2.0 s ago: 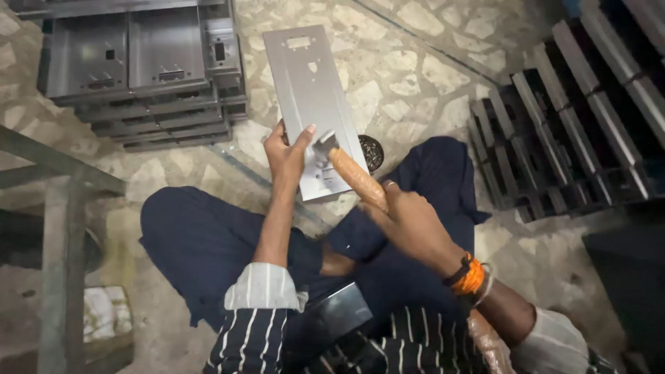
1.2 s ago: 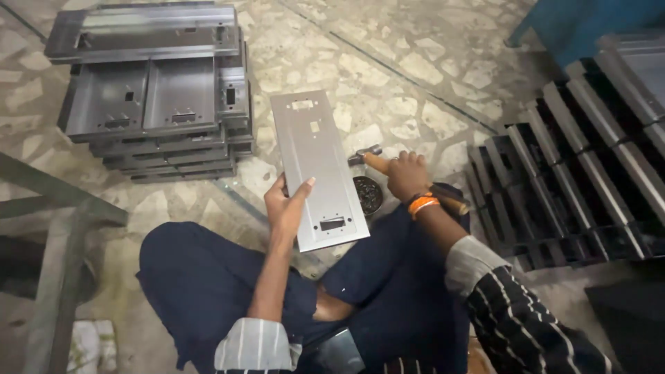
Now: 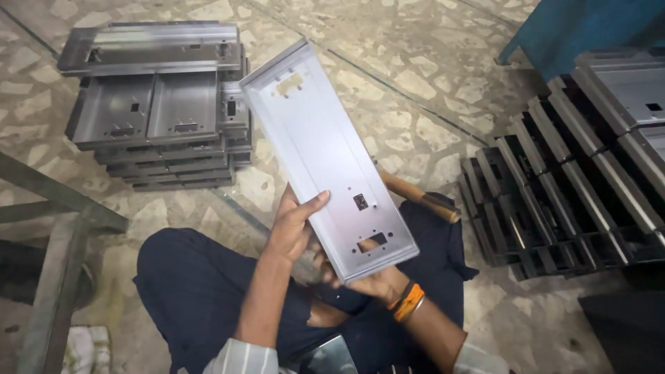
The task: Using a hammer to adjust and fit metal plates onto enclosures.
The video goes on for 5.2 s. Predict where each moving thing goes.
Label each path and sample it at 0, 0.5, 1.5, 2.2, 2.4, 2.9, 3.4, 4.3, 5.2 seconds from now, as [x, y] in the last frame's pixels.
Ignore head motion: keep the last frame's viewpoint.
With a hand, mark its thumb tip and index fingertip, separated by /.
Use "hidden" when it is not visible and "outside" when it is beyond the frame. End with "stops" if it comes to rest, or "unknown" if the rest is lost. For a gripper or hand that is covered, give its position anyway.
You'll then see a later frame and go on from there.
grey sheet-metal enclosure panel with cutouts: [327, 164] [297, 173] [272, 196] [269, 192] [267, 195] [267, 194] [270, 195] [270, 190] [278, 188]
left hand: [325, 195]/[317, 168] [278, 177]/[298, 172] [270, 201]/[301, 201] [265, 198]/[299, 198] [263, 199]/[297, 200] [267, 199]/[297, 200] [273, 202]/[300, 201] [271, 196]/[300, 197] [275, 201]/[296, 201]
right hand: [350, 236]/[318, 246] [322, 242]/[329, 201] [349, 217]/[351, 204] [359, 209]/[358, 205] [356, 205]/[356, 201] [328, 222]/[329, 218] [342, 222]/[339, 213] [332, 224]/[335, 206] [348, 223]/[347, 215]

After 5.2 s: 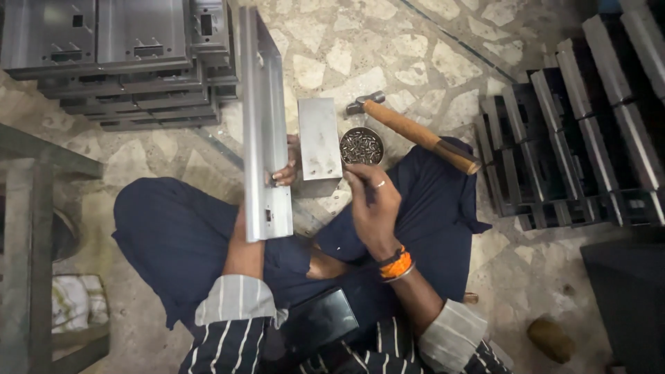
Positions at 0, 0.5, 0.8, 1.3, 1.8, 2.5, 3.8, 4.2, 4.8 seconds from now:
grey sheet-metal enclosure panel with cutouts: [266, 127] [317, 92] [315, 89] [317, 93] [318, 94] [320, 95] [320, 97] [314, 97] [314, 96]
hammer with wooden handle: [412, 132] [412, 132] [412, 132] [412, 132] [412, 132] [412, 132] [416, 136] [412, 128] [372, 214]
left hand: [263, 143]/[288, 143] [310, 94]/[302, 81] [310, 93]/[300, 80] [312, 96]/[303, 85] [313, 95]/[304, 86] [314, 98]/[304, 84] [313, 103]/[307, 92] stops
right hand: [349, 176]/[349, 167] [354, 187]/[353, 174] [347, 185]/[352, 167] [349, 185]/[354, 165] [351, 185]/[357, 167] [353, 184]/[356, 167] [394, 134]/[398, 113] [392, 121]/[401, 116] [368, 233]/[382, 224]

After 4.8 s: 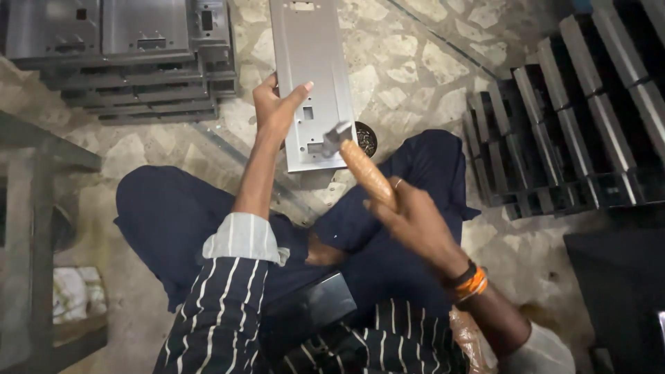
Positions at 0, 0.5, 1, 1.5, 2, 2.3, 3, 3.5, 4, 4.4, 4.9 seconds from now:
grey sheet-metal enclosure panel with cutouts: [313, 80] [315, 77] [314, 80] [315, 80] [313, 79] [313, 79] [281, 86] [247, 88] [248, 94] [249, 94] [254, 94]
hammer with wooden handle: [372, 182] [368, 187] [398, 173] [471, 152] [496, 135] [361, 187] [398, 118] [398, 98] stops
left hand: [309, 86]/[300, 76] [310, 84]/[302, 74] [309, 85]/[301, 75] [310, 87]/[301, 76] [310, 85]/[302, 76] [309, 86]/[302, 76] [254, 102]/[283, 105] [256, 105]/[291, 89] [249, 103]/[290, 94] stops
right hand: [368, 205]/[381, 198] [368, 207]/[375, 195] [383, 193]/[392, 197] [443, 163]/[436, 162] [432, 151]/[433, 151] [356, 199]/[372, 205] [392, 119]/[396, 114] [359, 139]/[359, 115] [354, 137]/[352, 125] [354, 130]/[353, 123] [353, 126]/[351, 118]

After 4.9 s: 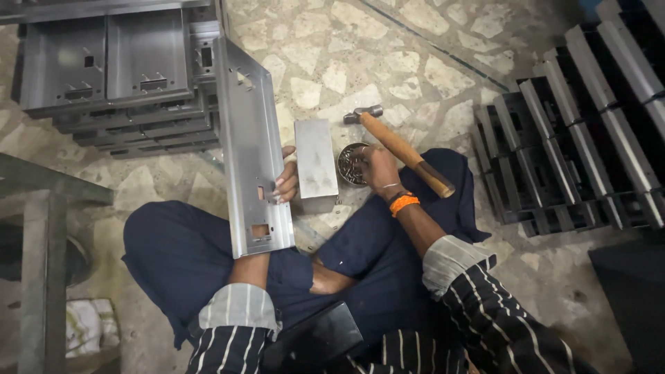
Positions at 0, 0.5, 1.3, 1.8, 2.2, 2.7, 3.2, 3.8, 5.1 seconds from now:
grey sheet-metal enclosure panel with cutouts: [253, 150] [255, 147] [252, 149] [251, 149] [249, 148] [251, 151] [254, 150] [248, 145] [306, 126]
left hand: [253, 159]/[292, 148] [255, 157]/[294, 147] [263, 164]/[287, 152] [255, 169]/[287, 156] [257, 163]/[287, 156] [264, 162]/[290, 160] [270, 161]/[291, 160] [254, 159]/[287, 155] [300, 133]/[292, 122]
right hand: [357, 165]/[354, 157] [356, 168]/[356, 162] [319, 200]/[308, 196] [324, 195]/[319, 179] [344, 199]/[349, 193] [329, 196]/[337, 181] [328, 197]/[335, 182] [323, 228]/[325, 223] [337, 215]/[338, 201]

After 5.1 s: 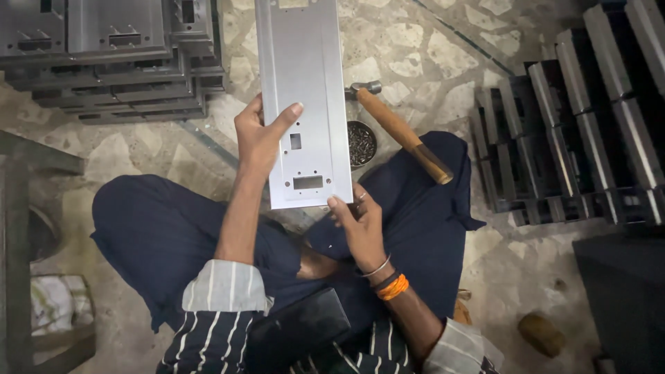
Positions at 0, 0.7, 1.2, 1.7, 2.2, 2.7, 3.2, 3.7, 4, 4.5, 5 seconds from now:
hammer with wooden handle: [400, 130] [400, 130] [400, 130] [400, 130] [398, 135] [399, 111] [357, 223] [366, 221] [372, 219] [419, 184] [406, 186]
right hand: [332, 201]/[334, 185] [335, 201]/[338, 187] [337, 201]/[337, 189] [337, 200]/[334, 191] [378, 143]/[394, 120] [392, 121]/[404, 108] [356, 247]/[375, 229] [360, 238]/[376, 224] [364, 239]/[377, 221] [400, 210]/[415, 191] [388, 208]/[400, 201]

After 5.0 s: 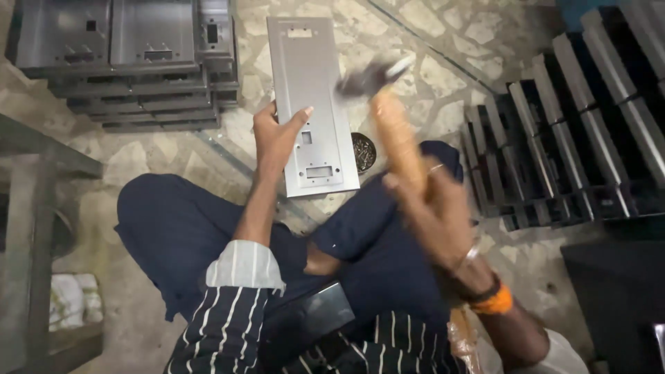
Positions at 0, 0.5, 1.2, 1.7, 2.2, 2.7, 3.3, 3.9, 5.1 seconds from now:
grey sheet-metal enclosure panel with cutouts: [312, 106] [315, 108] [312, 106] [309, 107] [308, 102] [313, 96] [253, 119] stops
hammer with wooden handle: [405, 156] [371, 190] [380, 160] [360, 188] [385, 124] [397, 118] stops
left hand: [308, 112]/[301, 102] [313, 112]/[302, 104] [310, 111]/[303, 104] [309, 112]/[302, 103] [306, 106]/[295, 98] [279, 90]/[291, 96] [256, 128]/[290, 124] [259, 137]/[288, 133] [264, 139]/[288, 134]
right hand: [390, 181]/[400, 177] [365, 208]/[385, 204] [372, 190]/[384, 183] [358, 210]/[378, 211] [377, 124]/[388, 121] [362, 113]/[359, 117] [359, 134]/[357, 131] [350, 152]/[354, 141] [319, 159]/[309, 153]

